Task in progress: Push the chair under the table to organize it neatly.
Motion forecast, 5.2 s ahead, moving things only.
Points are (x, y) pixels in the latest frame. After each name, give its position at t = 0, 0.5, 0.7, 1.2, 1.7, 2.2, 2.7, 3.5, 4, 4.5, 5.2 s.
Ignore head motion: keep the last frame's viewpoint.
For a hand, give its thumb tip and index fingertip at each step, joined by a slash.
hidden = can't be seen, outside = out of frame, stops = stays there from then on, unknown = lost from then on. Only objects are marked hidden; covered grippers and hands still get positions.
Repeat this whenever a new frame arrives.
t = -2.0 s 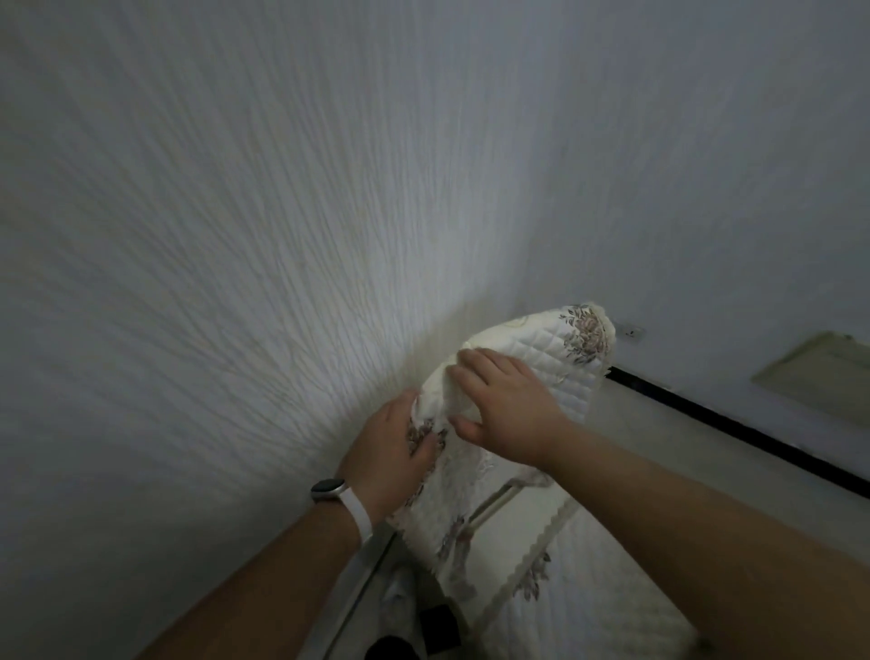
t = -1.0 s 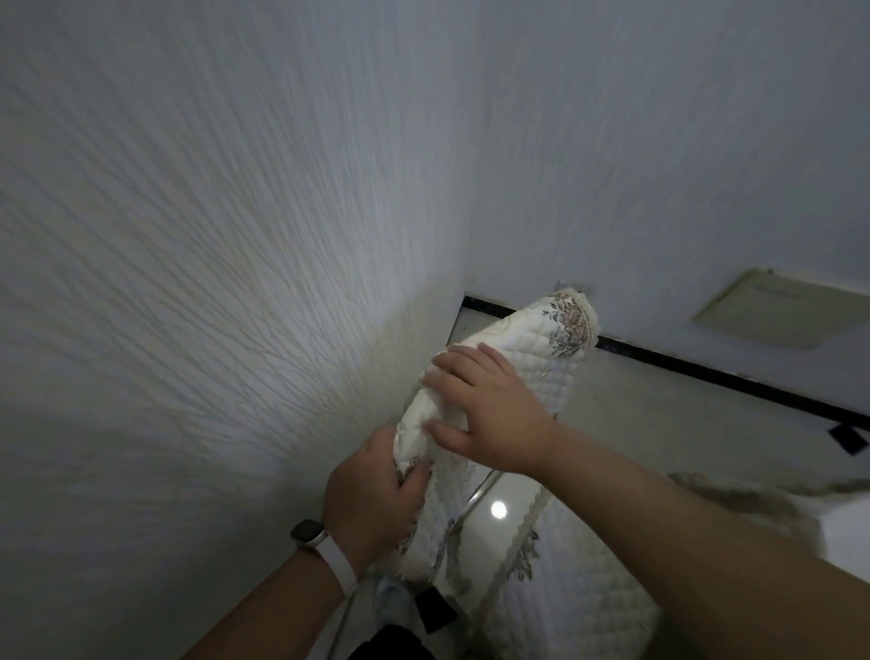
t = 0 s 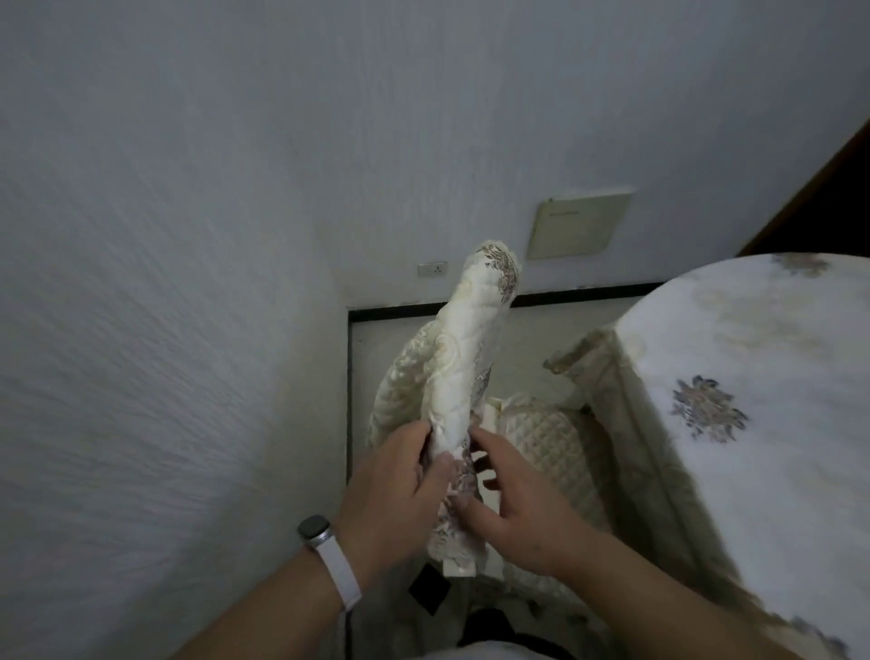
dining chair with cream quilted cover: (469, 408) (513, 446) (524, 429) (548, 413) (551, 388) (538, 358) (544, 337) (546, 348) (657, 383) (659, 339) (577, 298)
left hand: (449, 452)/(445, 449) (509, 478)/(509, 452) (514, 473)/(495, 445) (508, 410)/(534, 341) (572, 375)/(561, 347) (533, 389)/(550, 328) (543, 369)/(548, 306) (544, 374)/(541, 309) (652, 403)/(638, 333) (699, 367)/(695, 342) (602, 307)/(614, 293)
right hand: (450, 494)/(459, 424) (487, 496)/(528, 454) (494, 483)/(523, 459) (498, 483)/(527, 435) (509, 428)/(544, 405) (520, 418)/(538, 407) (539, 399)/(563, 395) (550, 415)/(574, 400) (637, 445)/(656, 431) (682, 413)/(705, 426) (597, 380)/(635, 418)

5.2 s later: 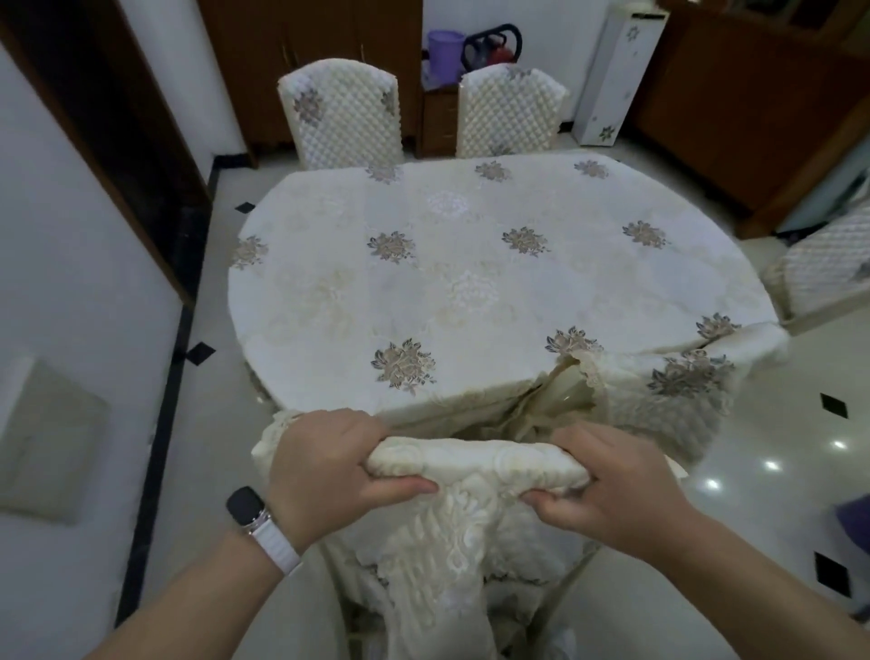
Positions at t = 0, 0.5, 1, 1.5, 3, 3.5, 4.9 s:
dining chair with cream quilted cover: (455, 517) (507, 522) (542, 510) (543, 518) (749, 443) (749, 443) (701, 423)
dining chair with cream quilted cover: (680, 401) (680, 401) (680, 401) (680, 401) (686, 387) (676, 387) (722, 382)
left hand: (433, 476)/(380, 450) (461, 514)/(399, 481) (490, 504)/(421, 483) (508, 523)/(436, 503) (738, 470)/(714, 438) (651, 371)/(637, 350) (697, 383)/(665, 376)
right hand: (524, 493)/(550, 458) (549, 506)/(577, 478) (573, 490)/(592, 461) (585, 490)/(611, 467) (698, 381)/(691, 362) (694, 388)/(693, 365) (711, 397)/(678, 377)

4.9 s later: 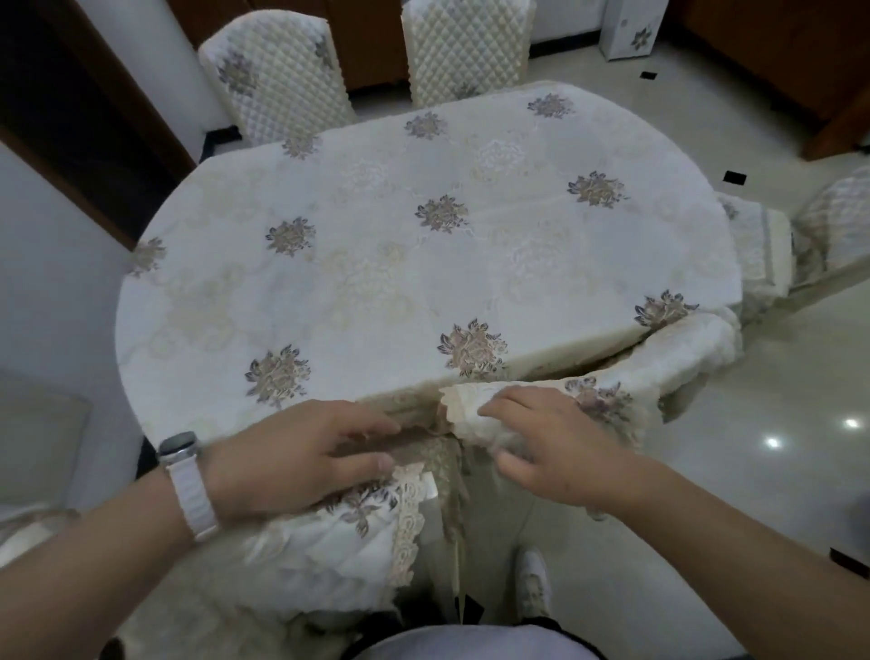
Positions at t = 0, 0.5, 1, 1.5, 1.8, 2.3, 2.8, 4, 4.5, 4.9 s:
dining chair with cream quilted cover: (299, 551) outside outside outside outside outside (144, 616) (149, 473) (124, 528) (98, 623)
left hand: (398, 463)/(408, 435) (147, 637)/(184, 551) outside outside/(61, 647) outside/(58, 613) (94, 643)/(67, 602) (113, 612)/(78, 585) (143, 448)/(107, 436) (136, 470)/(110, 443) (135, 569)/(108, 531)
right hand: (496, 451)/(480, 417) (256, 607)/(266, 507) outside outside/(182, 629) outside/(221, 582) (222, 619)/(253, 561) (239, 565)/(265, 513) (249, 434)/(273, 397) (234, 462)/(257, 417) (244, 543)/(271, 498)

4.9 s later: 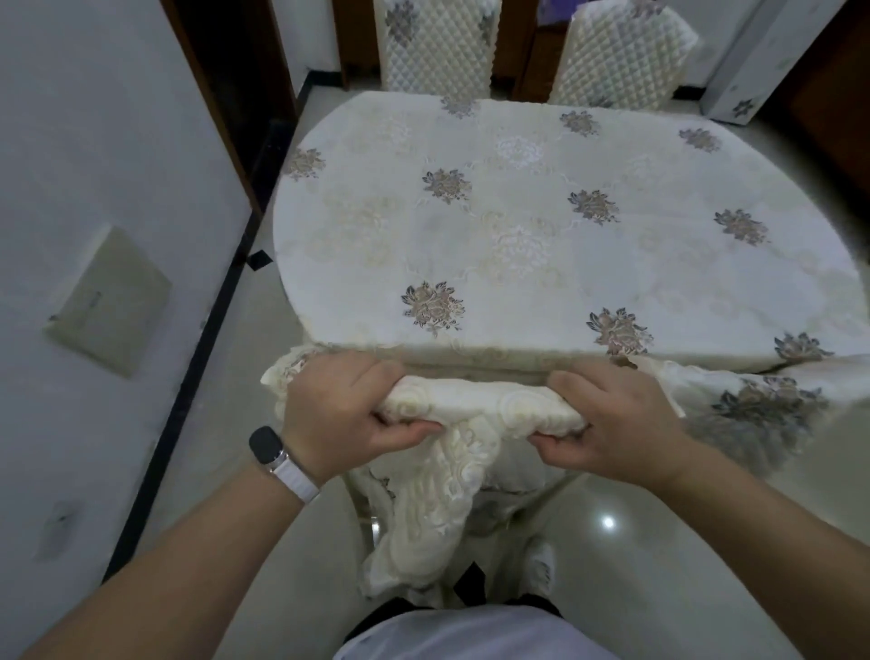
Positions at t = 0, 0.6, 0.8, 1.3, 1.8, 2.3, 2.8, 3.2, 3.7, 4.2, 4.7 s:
dining chair with cream quilted cover: (462, 442) (461, 450) (463, 473) (472, 460) (455, 472) (480, 442) (461, 437) (461, 424) (450, 411) (453, 393) (477, 388)
left hand: (440, 416)/(399, 379) (436, 424)/(393, 388) (439, 455)/(389, 421) (458, 443)/(403, 415) (433, 459)/(379, 426) (469, 428)/(415, 407) (436, 427)/(387, 401) (437, 414)/(393, 390) (426, 397)/(390, 370) (429, 374)/(398, 349) (494, 385)/(475, 358)
right hand: (532, 421)/(553, 391) (530, 433)/(561, 409) (536, 458)/(566, 436) (551, 438)/(578, 419) (524, 462)/(561, 446) (560, 417)/(584, 401) (521, 427)/(551, 411) (512, 420)/(538, 398) (500, 404)/(517, 377) (503, 384)/(513, 352) (535, 392)/(530, 359)

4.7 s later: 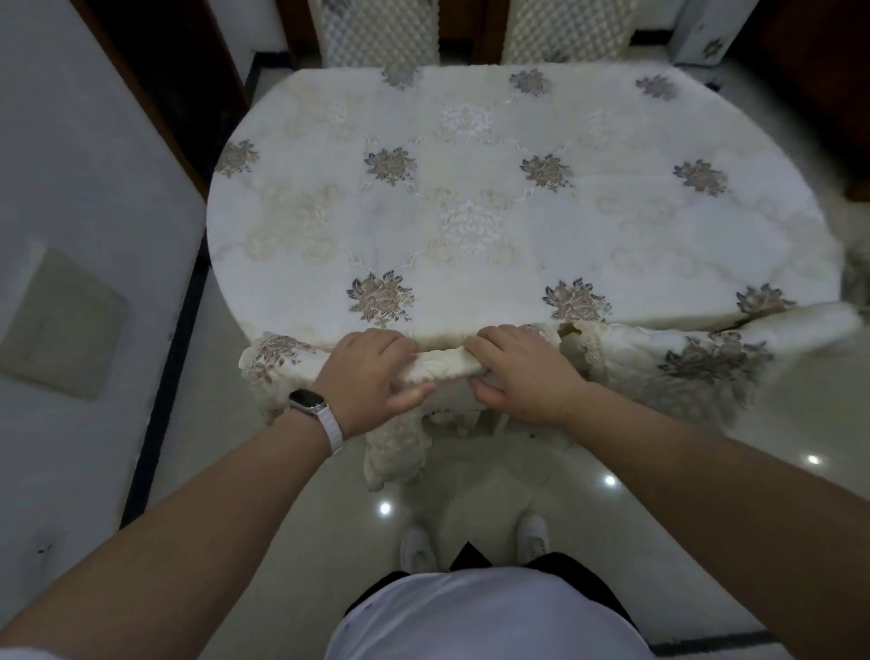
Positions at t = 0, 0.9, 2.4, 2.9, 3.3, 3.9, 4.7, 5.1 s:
dining chair with cream quilted cover: (428, 381) (399, 399) (399, 399) (399, 399) (399, 399) (399, 399) (399, 399) hidden
dining chair with cream quilted cover: (707, 370) (721, 364) (697, 362) (721, 361) (637, 349) (637, 349) hidden hidden
left hand: (428, 382)/(410, 355) (716, 372)/(693, 338) (676, 357)/(649, 340) (610, 374)/(580, 352) (434, 431)/(413, 396) (222, 454)/(201, 427) outside outside
right hand: (477, 382)/(470, 348) (767, 361)/(761, 333) (756, 356)/(758, 335) (713, 375)/(694, 348) (546, 418)/(530, 380) (294, 406)/(284, 373) (21, 349)/(25, 324) outside

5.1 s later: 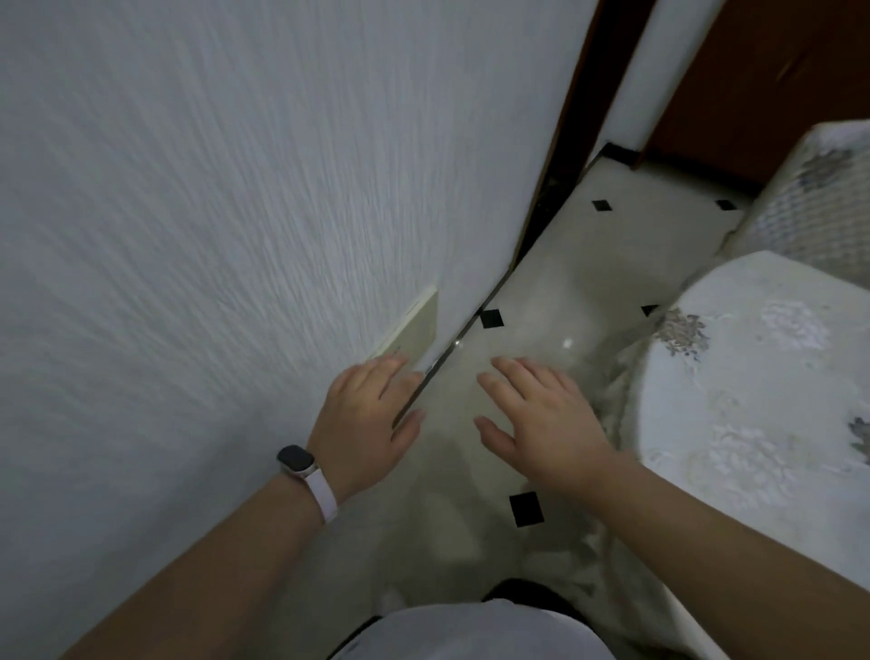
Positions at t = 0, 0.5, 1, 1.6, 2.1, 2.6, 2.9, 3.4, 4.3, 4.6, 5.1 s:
left hand: (417, 410)/(413, 378) (482, 277)/(483, 259) (585, 178)/(584, 166) (681, 102)/(686, 98) (724, 87)/(727, 86) (776, 48)/(779, 48) (793, 49)/(797, 51) (853, 39)/(864, 43) outside outside outside
right hand: (483, 418)/(491, 381) (520, 282)/(523, 264) (622, 190)/(626, 180) (705, 108)/(719, 107) (747, 102)/(758, 105) (807, 61)/(816, 65) (819, 64)/(830, 70) (869, 54)/outside outside outside outside

